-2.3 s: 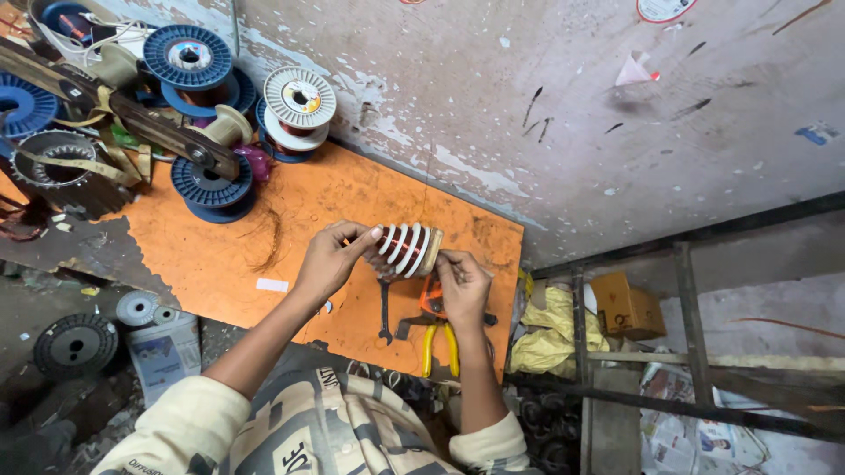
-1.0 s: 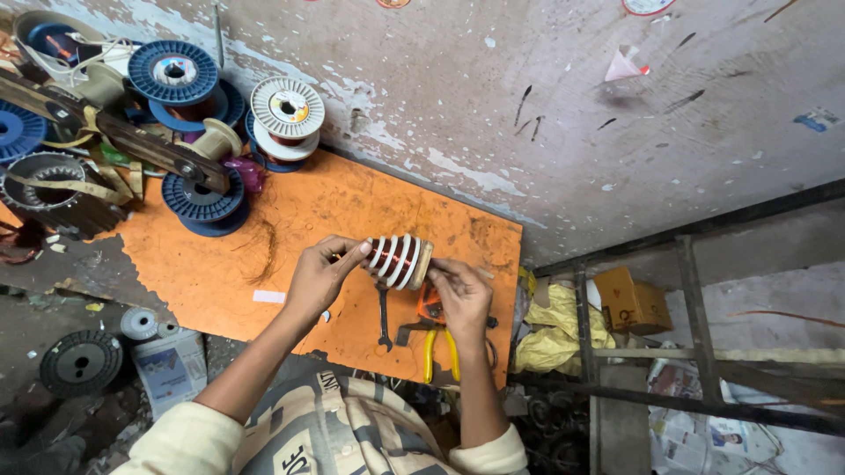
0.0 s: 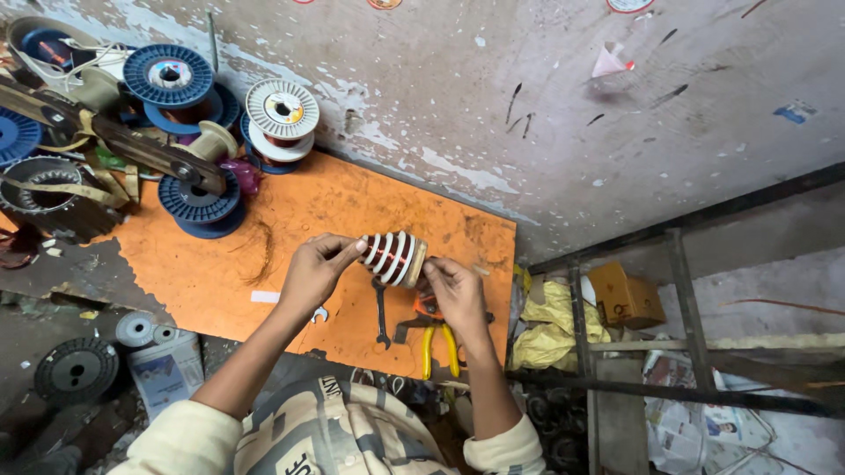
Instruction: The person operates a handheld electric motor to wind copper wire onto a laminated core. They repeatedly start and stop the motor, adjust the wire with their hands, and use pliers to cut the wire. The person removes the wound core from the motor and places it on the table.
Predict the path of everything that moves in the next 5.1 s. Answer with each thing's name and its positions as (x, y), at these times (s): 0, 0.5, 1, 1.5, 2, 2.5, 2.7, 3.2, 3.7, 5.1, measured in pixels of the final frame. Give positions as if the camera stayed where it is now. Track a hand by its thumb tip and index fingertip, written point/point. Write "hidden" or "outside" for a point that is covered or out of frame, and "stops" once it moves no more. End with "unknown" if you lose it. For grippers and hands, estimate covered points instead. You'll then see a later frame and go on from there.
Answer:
wooden winding former with white stepped cones: (405, 260) (407, 265) (406, 276) (397, 290) (399, 291) (416, 266) (415, 266) (413, 268) (408, 269) (401, 274)
wound copper wire coil bundle: (389, 257) (390, 261) (390, 266) (378, 284) (380, 283) (385, 279) (386, 278) (384, 277) (380, 271) (372, 276)
left hand: (363, 245)/(361, 251) (361, 255)/(359, 257) (364, 275)/(361, 267) (340, 324)/(342, 310) (350, 300)/(350, 289) (356, 271)/(363, 276) (359, 285)/(362, 280) (362, 278)/(364, 281) (386, 307)/(386, 281) (377, 313)/(382, 292)
right hand: (428, 267)/(420, 264) (429, 277)/(427, 268) (433, 299)/(429, 289) (413, 334)/(415, 326) (425, 318)/(426, 309) (435, 284)/(437, 274) (431, 280)/(435, 268) (389, 325)/(405, 299) (375, 332)/(392, 306) (379, 320)/(386, 307)

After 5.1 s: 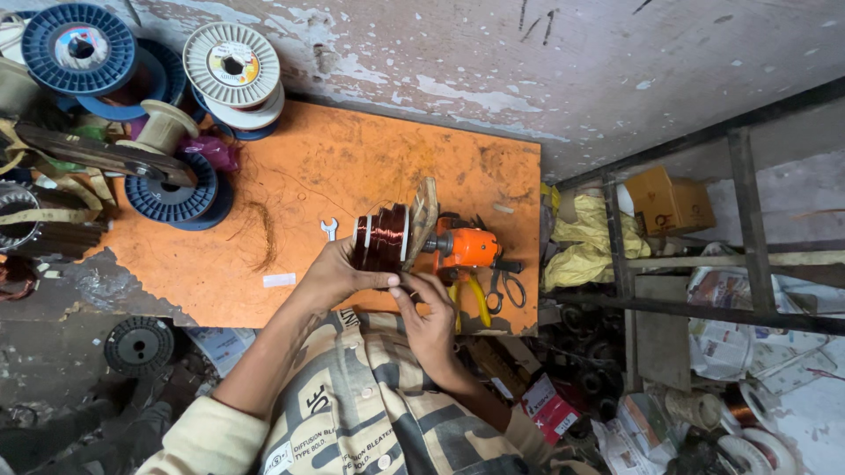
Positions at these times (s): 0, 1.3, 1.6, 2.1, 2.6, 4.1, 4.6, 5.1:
wound copper wire coil bundle: (382, 241) (366, 249) (363, 253) (354, 255) (342, 252) (246, 275) outside hidden
left hand: (394, 281)/(396, 255) (390, 246)/(389, 258) (388, 246)/(386, 257) (376, 255)/(377, 260) (358, 238)/(363, 253) (247, 273)/(259, 291) outside/(28, 448) (63, 417)/(64, 407)
right hand: (397, 288)/(403, 272) (398, 257)/(394, 231) (399, 248)/(394, 225) (396, 251)/(391, 229) (395, 249)/(388, 230) (407, 237)/(407, 215) (415, 226)/(412, 203) (417, 235)/(419, 209)

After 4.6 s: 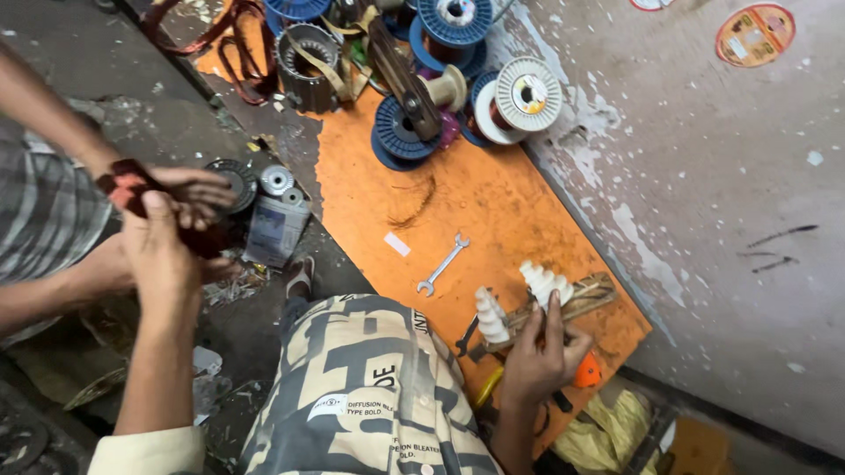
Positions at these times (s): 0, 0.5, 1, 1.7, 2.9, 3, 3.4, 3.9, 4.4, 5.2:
wooden winding former with white stepped cones: (541, 303) (539, 307) (538, 299) (538, 296) (523, 295) (525, 295) (531, 296) (537, 292) (539, 281) (541, 280)
left hand: (155, 185)/(183, 209) (195, 202)/(195, 194) (508, 304)/(516, 301) (524, 318)/(518, 290) (484, 329)/(479, 291) (485, 328)/(480, 291) (492, 326)/(488, 290) (498, 326)/(494, 291) (505, 313)/(489, 293) (509, 313)/(501, 276)
right hand: (538, 312)/(557, 296) (535, 320)/(558, 305) (580, 307)/(569, 279) (497, 343)/(514, 326) (495, 336)/(498, 329) (498, 332)/(498, 330) (506, 331)/(503, 326) (514, 324)/(506, 315) (506, 310)/(523, 293) (512, 305)/(508, 299)

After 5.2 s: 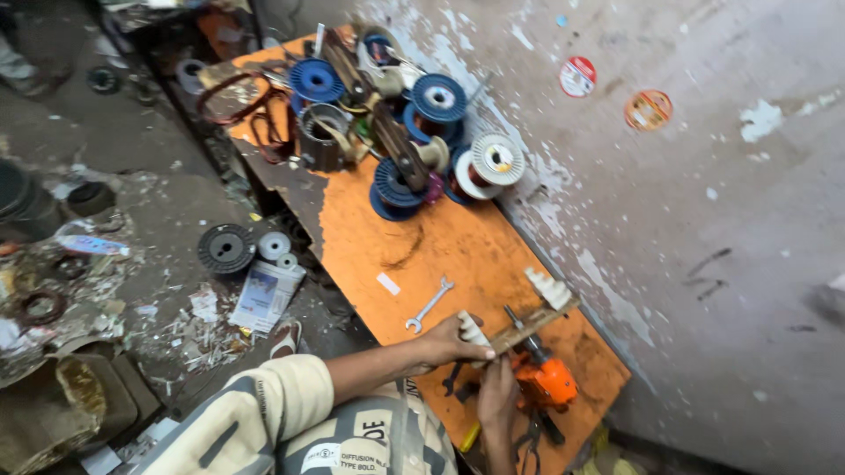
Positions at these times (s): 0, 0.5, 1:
right hand: (498, 349)/(494, 346) (495, 366)/(489, 361) (495, 362)/(490, 363)

